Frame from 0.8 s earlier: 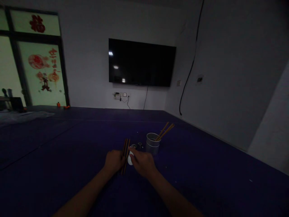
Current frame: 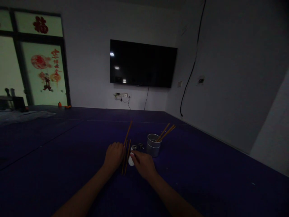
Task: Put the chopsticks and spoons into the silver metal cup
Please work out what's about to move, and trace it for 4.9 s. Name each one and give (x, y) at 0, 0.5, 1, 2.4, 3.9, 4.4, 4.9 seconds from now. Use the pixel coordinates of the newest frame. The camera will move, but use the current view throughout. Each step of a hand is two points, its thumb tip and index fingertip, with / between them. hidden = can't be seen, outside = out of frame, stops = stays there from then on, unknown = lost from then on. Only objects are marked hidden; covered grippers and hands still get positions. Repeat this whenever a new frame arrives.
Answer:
wooden chopstick: (126, 139) (159, 145) (168, 134) (162, 131) (160, 132) (164, 132) hidden
wooden chopstick: (125, 157) (125, 157) (125, 157) (125, 157) (125, 157) (125, 157) (123, 151)
left hand: (124, 148)/(122, 151) (133, 155)/(131, 155) (126, 154)/(123, 158) (127, 156)/(123, 161) (126, 156)/(123, 161) (124, 157)/(123, 161) (123, 155)/(121, 160)
right hand: (132, 155)/(129, 152) (146, 147)/(140, 149) (160, 137)/(159, 140) (158, 138)/(159, 138) (161, 138)/(164, 136) (162, 138)/(167, 133) (145, 146)/(142, 142)

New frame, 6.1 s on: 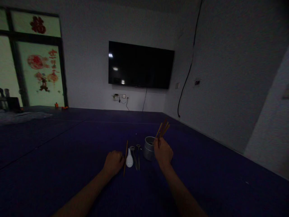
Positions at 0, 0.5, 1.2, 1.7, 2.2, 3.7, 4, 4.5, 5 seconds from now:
wooden chopstick: (126, 158) (126, 158) (126, 158) (126, 158) (126, 158) (125, 153) (128, 139) (159, 143) (163, 135)
left hand: (123, 158)/(121, 162) (123, 158)/(121, 162) (124, 159)/(121, 163) (124, 158)/(121, 162) (123, 158)/(121, 162) (124, 161)/(121, 165) (124, 151)/(122, 155) (130, 156)/(130, 154) (129, 157)/(128, 159)
right hand: (157, 140)/(157, 143) (157, 139)/(157, 140) (159, 139)/(160, 139) (156, 140)/(161, 133) (143, 147)/(140, 144) (131, 158)/(130, 162) (134, 152)/(132, 150) (157, 144)/(151, 143) (161, 137)/(161, 140)

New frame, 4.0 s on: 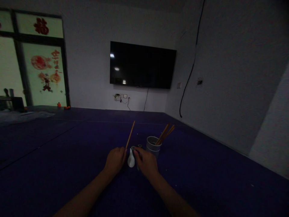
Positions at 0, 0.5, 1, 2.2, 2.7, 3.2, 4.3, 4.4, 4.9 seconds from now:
wooden chopstick: (129, 139) (161, 143) (165, 136) (166, 135) (166, 135) hidden hidden hidden hidden
left hand: (126, 151)/(124, 155) (131, 156)/(132, 154) (131, 157)/(129, 159) (129, 159)/(127, 162) (129, 159)/(127, 163) (129, 161)/(127, 163) (129, 160)/(127, 163) (130, 158)/(129, 159) (133, 163)/(132, 158)
right hand: (135, 152)/(133, 150) (159, 144)/(152, 143) (163, 137)/(163, 140) (163, 136)/(175, 131) (147, 149)/(146, 142) (131, 163)/(131, 161) (131, 165)/(131, 156) (130, 165)/(130, 157) (136, 161)/(137, 162)

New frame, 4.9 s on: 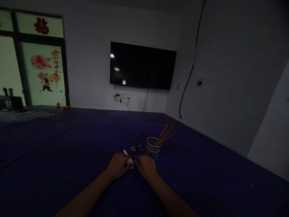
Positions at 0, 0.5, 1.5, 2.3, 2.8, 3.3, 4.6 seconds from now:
white ceramic spoon: (129, 159) (125, 157) (124, 155) stops
metal spoon: (135, 153) (135, 155) (131, 156) (129, 155) (131, 159) stops
left hand: (133, 164)/(132, 159) (130, 161)/(127, 156) (127, 160)/(125, 155) (129, 161)/(126, 155) (126, 159)/(125, 157) stops
right hand: (136, 161)/(137, 162) (133, 163)/(137, 164) (131, 165)/(134, 166) (131, 165)/(132, 165) (146, 146)/(148, 141) (149, 143)/(154, 148) (157, 142)/(156, 141)

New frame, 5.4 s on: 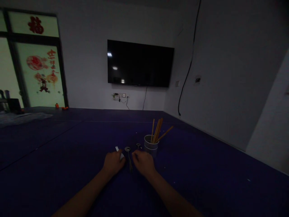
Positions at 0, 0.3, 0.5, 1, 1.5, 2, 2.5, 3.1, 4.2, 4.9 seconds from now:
white ceramic spoon: (121, 154) (121, 154) (121, 153) (120, 151) (121, 153) (122, 151) (119, 146) (145, 145) (152, 143) (151, 143)
left hand: (124, 157)/(121, 155) (124, 158)/(122, 155) (124, 157)/(123, 154) (123, 154)/(120, 153) (125, 157)/(121, 151) (124, 155)/(122, 150) (120, 149)/(118, 146) (134, 162)/(137, 148) (129, 160)/(129, 161) (131, 162)/(131, 160)
right hand: (134, 154)/(132, 156) (128, 165)/(130, 163) (130, 158)/(131, 153) (148, 143)/(148, 140) (149, 143)/(148, 140) (137, 150)/(134, 147) (136, 151)/(133, 150) (154, 139)/(148, 140) (155, 139)/(154, 138) (152, 139)/(151, 139)

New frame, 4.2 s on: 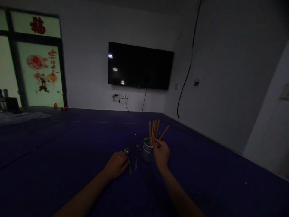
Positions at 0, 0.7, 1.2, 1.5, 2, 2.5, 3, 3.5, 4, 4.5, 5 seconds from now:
metal spoon: (129, 160) (129, 160) (128, 157) (124, 152) (120, 149) (121, 145) (123, 141) (136, 150) (135, 148) (130, 150) (130, 142)
left hand: (129, 162)/(128, 163) (130, 164)/(131, 161) (134, 172)/(132, 162) (127, 162)/(127, 162) (119, 157)/(120, 152) (116, 158)/(118, 155) (120, 153)/(123, 152) (130, 160)/(131, 161) (128, 158)/(131, 159) (127, 159)/(129, 159) (126, 155)/(129, 148)
right hand: (155, 141)/(153, 140) (152, 141)/(150, 141) (133, 156)/(130, 156) (129, 163)/(129, 165) (128, 163)/(129, 165) (129, 163)/(130, 166) (129, 159)/(129, 160) (141, 147)/(136, 147) (139, 148)/(136, 144) (130, 164)/(125, 159) (131, 157)/(130, 159)

